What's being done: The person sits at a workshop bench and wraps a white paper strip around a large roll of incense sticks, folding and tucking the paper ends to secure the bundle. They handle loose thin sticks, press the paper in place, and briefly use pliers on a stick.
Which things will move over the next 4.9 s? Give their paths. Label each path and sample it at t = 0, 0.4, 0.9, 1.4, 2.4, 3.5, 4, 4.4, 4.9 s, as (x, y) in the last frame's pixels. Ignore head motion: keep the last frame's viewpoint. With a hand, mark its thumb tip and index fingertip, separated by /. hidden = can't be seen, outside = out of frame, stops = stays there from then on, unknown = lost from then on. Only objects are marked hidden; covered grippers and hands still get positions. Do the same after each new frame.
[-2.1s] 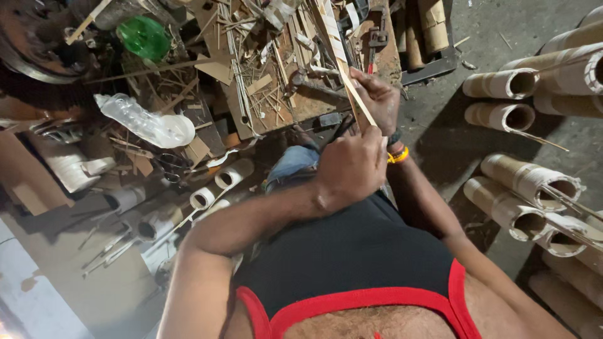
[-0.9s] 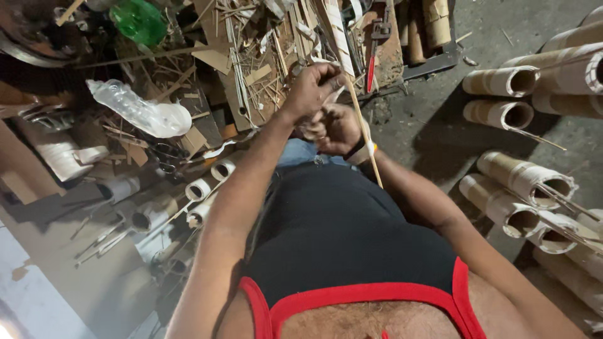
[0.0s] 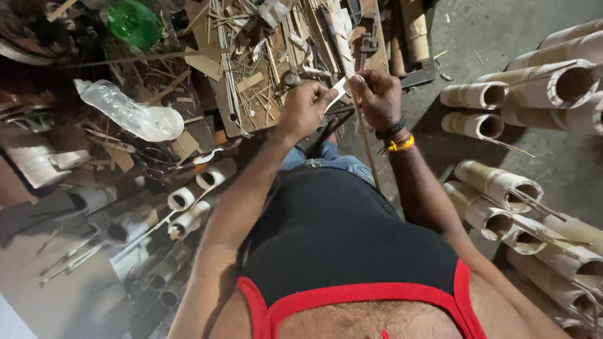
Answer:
white wrapping strip: (337, 92) (342, 90) (355, 82) (304, 120) (300, 116) (350, 90) (345, 91) (349, 79) (332, 106)
long paper-covered stick: (364, 137) (367, 133) (383, 146) (397, 138) (401, 60) (374, 144) (372, 139) (375, 151) (377, 171)
left hand: (337, 93)/(328, 101) (342, 94)/(335, 98) (351, 93)/(347, 91) (368, 97)/(364, 95) (356, 99)/(359, 101) (349, 93)/(344, 101) (343, 91)/(337, 99) (337, 97)/(334, 100) (282, 77)/(274, 76)
right hand: (355, 77)/(351, 80) (362, 73)/(358, 82) (378, 72)/(369, 84) (233, 67)/(213, 36) (139, 30)/(133, 14) (365, 77)/(369, 77) (367, 69)/(363, 79) (360, 69)/(355, 79) (358, 73)/(357, 87)

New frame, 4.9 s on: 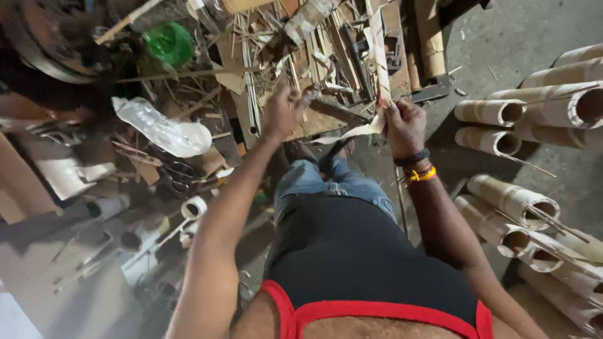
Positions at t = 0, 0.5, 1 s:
long paper-covered stick: (399, 193) (391, 149) (391, 168)
dark metal hammer: (332, 108) (339, 113) (306, 111)
left hand: (310, 101)/(301, 99) (330, 88)/(322, 97) (295, 81)/(276, 80)
right hand: (386, 101)/(383, 114) (390, 117)/(384, 127) (384, 117)/(377, 123)

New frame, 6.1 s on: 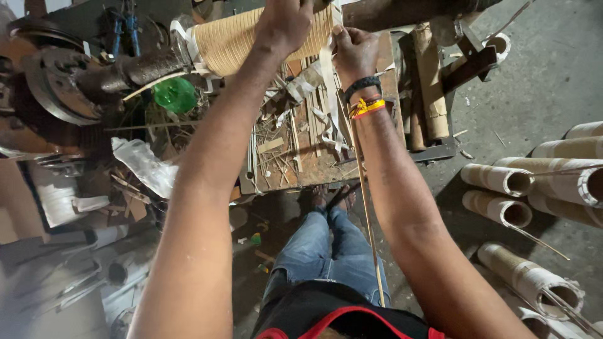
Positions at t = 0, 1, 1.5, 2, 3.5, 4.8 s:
white wrapping strip: (328, 75) (328, 74) (326, 58) (303, 45) (276, 12) (274, 36)
long paper-covered stick: (364, 193) (366, 196) (368, 195) (360, 259) (355, 116) (330, 104)
right hand: (331, 5)/(324, 25) outside/(325, 27) outside/(329, 21) outside/(337, 22) (356, 17)/(368, 25) (378, 18)/(375, 12)

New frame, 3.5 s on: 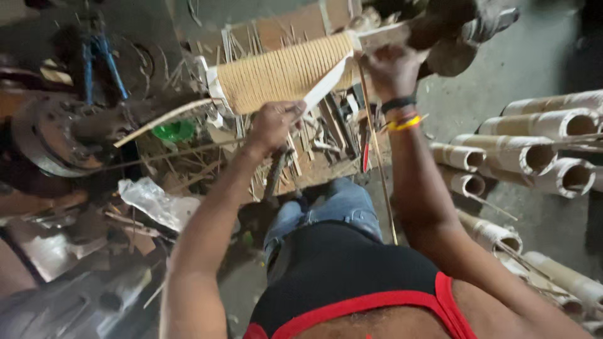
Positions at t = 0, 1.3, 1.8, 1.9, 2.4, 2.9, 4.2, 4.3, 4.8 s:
white wrapping strip: (325, 85) (325, 86) (324, 102) stops
long paper-covered stick: (377, 151) (361, 147) stops
thin flat tan strip: hidden hidden hidden hidden hidden hidden (306, 133) (300, 134) (309, 161)
left hand: (304, 101)/(307, 116) (296, 101)/(300, 105) (243, 155)/(233, 144) (196, 191)/(193, 183) (138, 233)/(133, 233) (223, 213)/(216, 209) (245, 254)/(240, 242) (241, 252)/(237, 240) (266, 214)/(264, 201)
right hand: (358, 49)/(368, 55) (383, 56)/(380, 50) (351, 89)/(362, 89) (340, 117)/(343, 114) (338, 132)/(339, 130) (305, 166)/(312, 166) (297, 140)/(308, 136) (302, 137)/(303, 140) (311, 167)/(308, 170)

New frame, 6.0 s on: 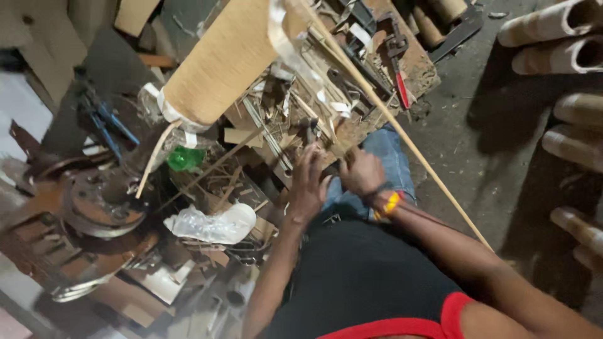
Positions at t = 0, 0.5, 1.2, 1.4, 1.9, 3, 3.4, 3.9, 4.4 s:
thin flat tan strip: (335, 149) (345, 175) (334, 149) (340, 159) (335, 151) (343, 132) (338, 96) (360, 50) (318, 70)
left hand: (330, 177)/(323, 154) (349, 180)/(342, 162) (339, 158)/(329, 140) (327, 149)/(330, 143) (315, 154)/(339, 151) (345, 159)/(349, 150) (338, 130)/(337, 111) (309, 151)/(292, 131) (298, 126)/(288, 120)
right hand: (340, 159)/(346, 159) (356, 186)/(364, 173) (360, 155)/(361, 119) (365, 152)/(362, 118) (370, 150)/(358, 121) (359, 123)/(356, 103) (342, 75)/(335, 61) outside outside

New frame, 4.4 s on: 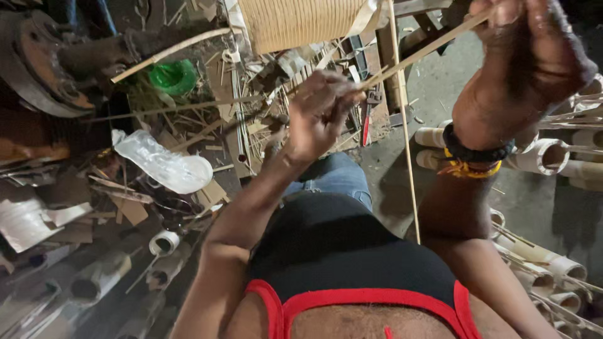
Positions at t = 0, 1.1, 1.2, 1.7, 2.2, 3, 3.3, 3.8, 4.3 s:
thin flat tan strip: (424, 51) (327, 81) (326, 114) (322, 105) (326, 65) (331, 69) (332, 75) (338, 70) outside
left hand: (359, 91)/(356, 82) (327, 65)/(334, 66) (329, 63)/(332, 58) (325, 70)/(331, 74) (321, 80)/(328, 82) (324, 93)/(332, 91) (326, 103)/(334, 97) (330, 84)/(336, 82) (292, 54)/(308, 51)
right hand: (506, 14)/outside (328, 21)/(329, 10) (323, 19)/(325, 11) (332, 39)/(321, 26) (333, 41)/(326, 30) (340, 38)/(337, 14) (335, 41)/(335, 15) (341, 48)/(330, 31) (332, 34)/(329, 26)

